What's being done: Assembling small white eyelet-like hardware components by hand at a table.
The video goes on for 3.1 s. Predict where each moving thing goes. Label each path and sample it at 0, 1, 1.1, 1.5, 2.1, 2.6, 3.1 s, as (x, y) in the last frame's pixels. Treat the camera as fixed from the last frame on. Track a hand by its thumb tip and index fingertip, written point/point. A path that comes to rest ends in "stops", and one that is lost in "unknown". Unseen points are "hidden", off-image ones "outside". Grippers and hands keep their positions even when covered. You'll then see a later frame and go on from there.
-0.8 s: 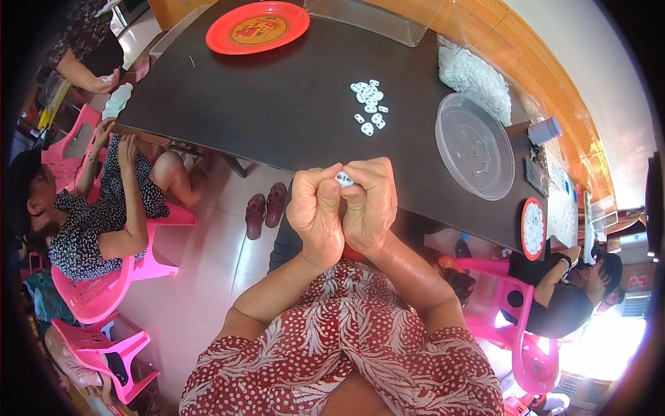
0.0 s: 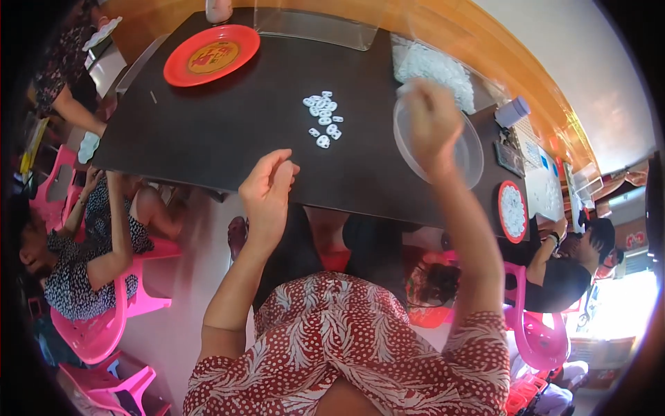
left hand: (291, 163)/(292, 152) (307, 131)/(309, 128) (305, 135)/(307, 130) (301, 159)/(300, 152) (298, 158)/(297, 152) stops
right hand: (413, 96)/(415, 87) (454, 122)/(451, 117) (453, 136)/(451, 130) (447, 134)/(441, 129) (444, 144)/(443, 138) (457, 161)/(456, 159) (448, 154)/(452, 153)

